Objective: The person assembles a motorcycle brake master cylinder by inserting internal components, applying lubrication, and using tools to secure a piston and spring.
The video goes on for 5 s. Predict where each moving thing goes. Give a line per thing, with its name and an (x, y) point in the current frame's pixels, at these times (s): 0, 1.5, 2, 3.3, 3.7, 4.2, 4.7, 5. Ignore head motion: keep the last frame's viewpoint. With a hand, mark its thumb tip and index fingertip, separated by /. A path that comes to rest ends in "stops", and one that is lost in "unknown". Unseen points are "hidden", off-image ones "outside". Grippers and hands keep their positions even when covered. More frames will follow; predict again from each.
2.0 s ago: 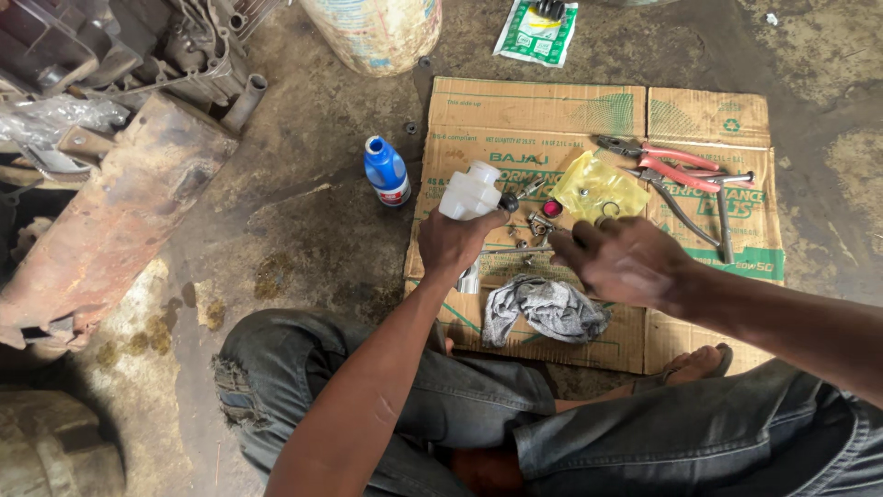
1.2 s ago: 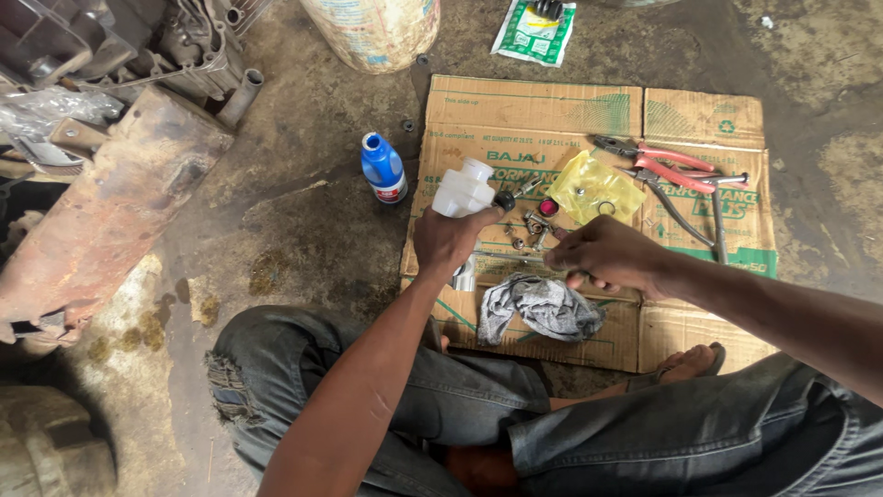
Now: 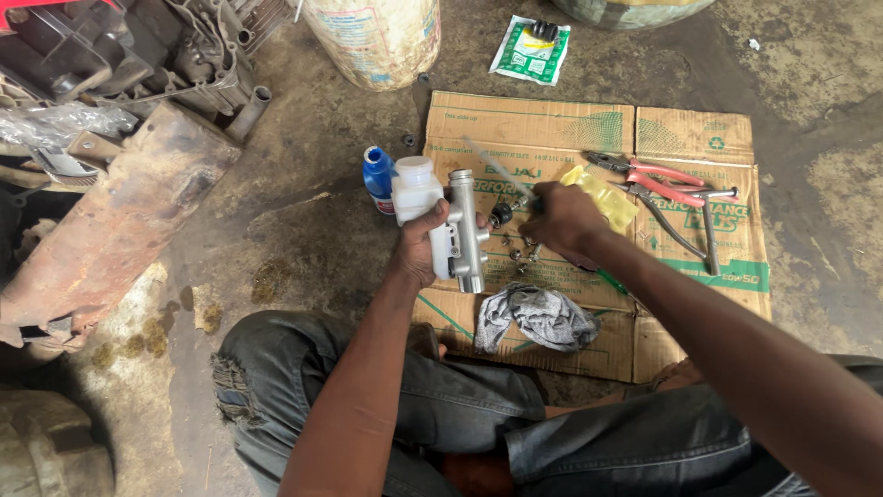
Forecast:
brake master cylinder with white reservoir: (439, 221) (447, 221) stops
long screwdriver with green and black handle: (508, 177) (489, 172) (486, 170) (487, 168) (491, 171) (468, 195) stops
left hand: (443, 203)/(471, 205) (474, 205)/(480, 213) (475, 203)/(484, 216) (482, 201)/(491, 216) (487, 203)/(494, 221) (482, 203)/(490, 209) (484, 198)/(491, 217) (479, 195)/(487, 214)
right hand: (523, 229)/(536, 213) (474, 244)/(496, 235) (481, 241)/(499, 233) (488, 236)/(502, 234) (485, 236)/(507, 236) (480, 239)/(490, 230) stops

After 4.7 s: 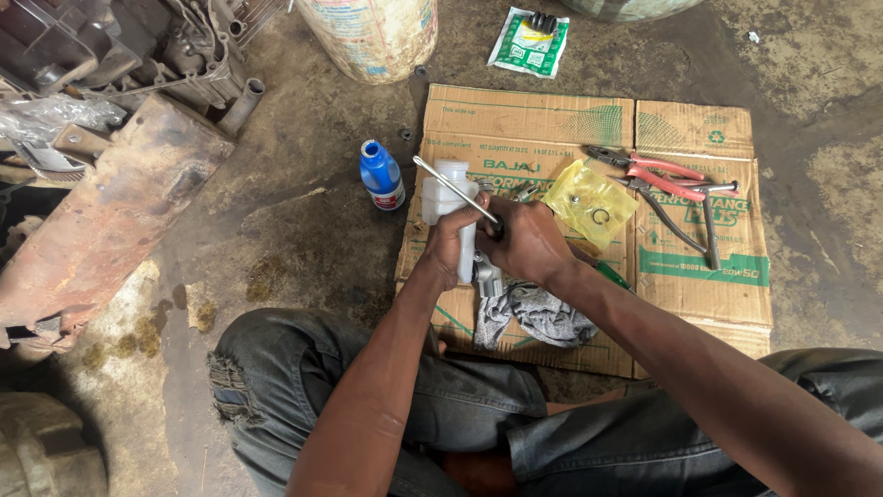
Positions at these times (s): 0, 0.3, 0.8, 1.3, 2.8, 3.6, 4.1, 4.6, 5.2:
long screwdriver with green and black handle: (462, 195) (465, 198) (457, 207) (460, 208) (527, 220) (526, 223) (525, 216) (525, 226) (524, 225)
left hand: (484, 194)/(491, 214) (478, 191)/(487, 211) (481, 194)/(488, 209) (482, 196)/(491, 213) (462, 186)/(467, 192) (464, 189)/(466, 198) (474, 198)/(472, 201) stops
right hand: (482, 238)/(487, 222) (480, 242)/(490, 227) (479, 242)/(485, 224) (484, 240)/(485, 224) (558, 240)/(538, 217) (559, 242)/(535, 216) (559, 224)/(549, 199) (542, 245)/(550, 205) (555, 226)/(546, 217)

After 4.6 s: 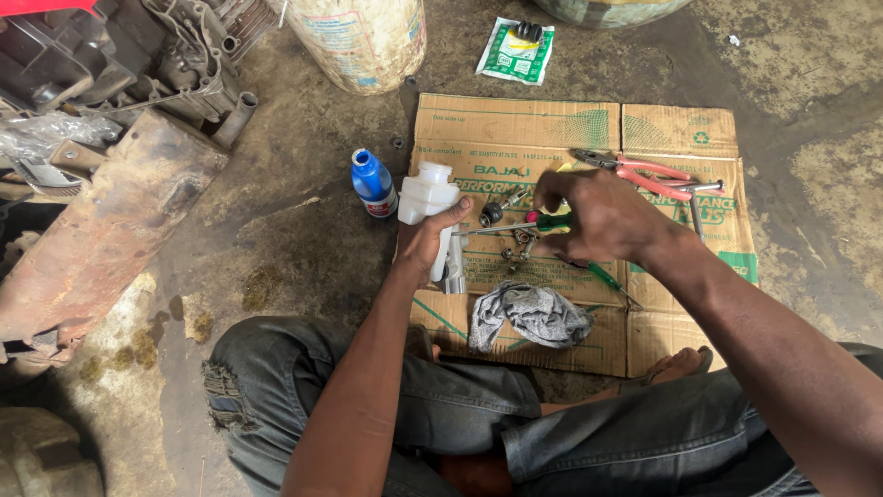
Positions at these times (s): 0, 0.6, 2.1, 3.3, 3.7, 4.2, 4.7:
long screwdriver with green and black handle: (515, 226) (514, 226) (511, 235) (508, 258) stops
left hand: (467, 201)/(465, 202) (470, 204)/(463, 203) (473, 216)/(450, 194) (472, 218)/(449, 194) (475, 218)/(451, 192) (479, 224)/(458, 198) (475, 217)/(451, 195)
right hand: (531, 245)/(538, 205) (544, 226)/(535, 217) (534, 252)/(534, 224) (523, 260)/(518, 247) (527, 245)/(531, 274) (531, 263)/(527, 253) (531, 255)/(524, 276)

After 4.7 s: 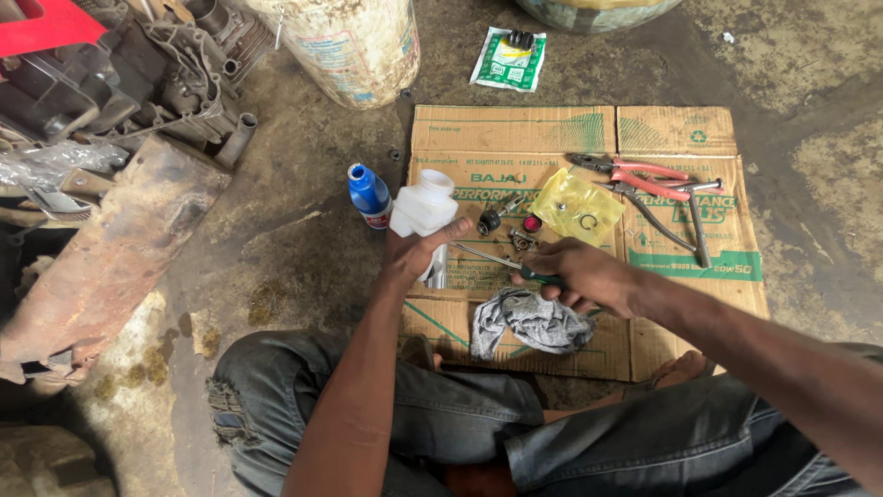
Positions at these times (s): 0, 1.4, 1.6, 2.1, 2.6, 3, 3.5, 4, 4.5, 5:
long screwdriver with green and black handle: (506, 264) (505, 246) (505, 251) (505, 251) (499, 263) (505, 247) (510, 238) (508, 239) (498, 243) (503, 266)
left hand: (469, 224)/(446, 202) (470, 222)/(448, 200) (474, 229)/(447, 201) (465, 224)/(450, 206) (470, 226)/(452, 206) (449, 208)/(450, 205) (428, 195)/(446, 199) (431, 198)/(446, 202) (463, 217)/(447, 200) (476, 233)/(442, 205)
right hand: (526, 259)/(520, 281) (546, 275)/(522, 227) (549, 275)/(528, 244) (531, 268)/(532, 241) (519, 262)/(530, 276) (526, 273)/(525, 247) (526, 250)/(529, 227) (523, 251)/(526, 231) (535, 260)/(509, 223) (517, 274)/(513, 271)

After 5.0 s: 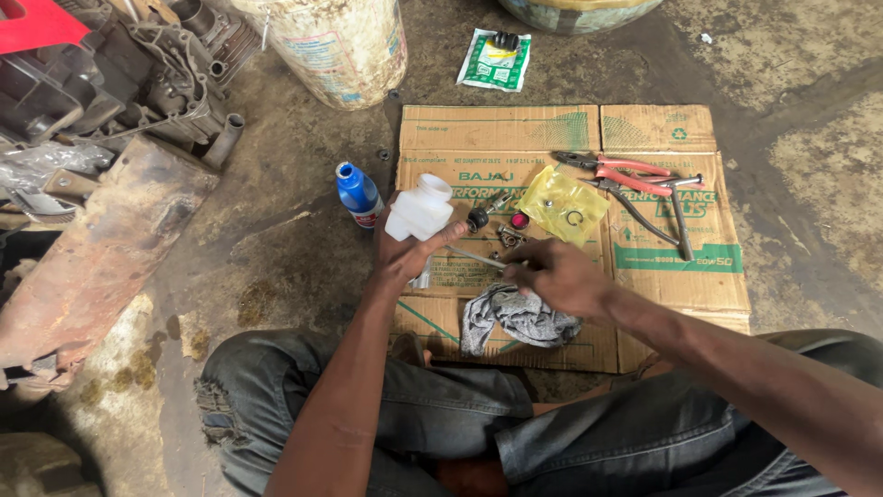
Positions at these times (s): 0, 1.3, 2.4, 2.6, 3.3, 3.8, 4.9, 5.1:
brake master cylinder with white reservoir: (418, 224) (397, 209) (405, 206) (407, 208) (422, 210) (410, 204) (424, 208) (428, 210)
long screwdriver with green and black handle: (493, 262) (493, 239) (487, 240) (486, 248) (493, 265) (487, 243) (491, 260) (495, 262)
left hand: (465, 230)/(431, 203) (429, 198)/(426, 189) (436, 196)/(429, 187) (448, 204)/(436, 191) (465, 220)/(439, 182) (456, 205)/(433, 187) (469, 218)/(434, 187) (475, 220)/(440, 185)
right hand: (506, 269)/(503, 267) (520, 247)/(522, 238) (519, 260)/(506, 231) (522, 263)/(505, 236) (512, 261)/(520, 280) (520, 264)/(514, 228) (530, 283)/(517, 266) (523, 274)/(515, 266)

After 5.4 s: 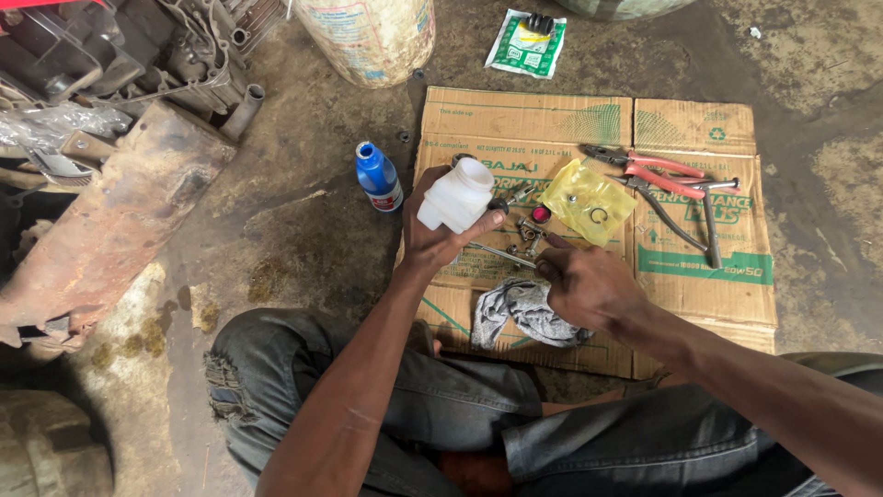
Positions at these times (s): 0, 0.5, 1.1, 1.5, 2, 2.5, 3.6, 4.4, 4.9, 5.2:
brake master cylinder with white reservoir: (455, 202) (462, 204) (436, 193) (448, 194) (457, 196) (423, 187) (428, 191) (434, 192) (444, 198) (442, 200)
long screwdriver with green and black handle: (517, 260) (525, 266) (511, 249) (516, 254) (524, 264) (523, 224) (506, 221) (509, 239) (520, 251) (522, 263)
left hand: (500, 216)/(467, 175) (506, 221)/(472, 169) (484, 201)/(456, 175) (490, 202)/(458, 163) (499, 211)/(476, 168) (456, 179)/(453, 175) (465, 190)/(453, 178) (478, 205)/(457, 181) (488, 213)/(463, 163) (485, 214)/(458, 164)
right hand: (549, 274)/(545, 275) (554, 269)/(541, 263) (543, 268)/(536, 241) (535, 263)/(537, 251) (542, 266)/(537, 262) (550, 237)/(550, 222) (551, 237)/(527, 213) (530, 252)/(535, 255) (536, 252)/(535, 253) (539, 257)/(534, 284)

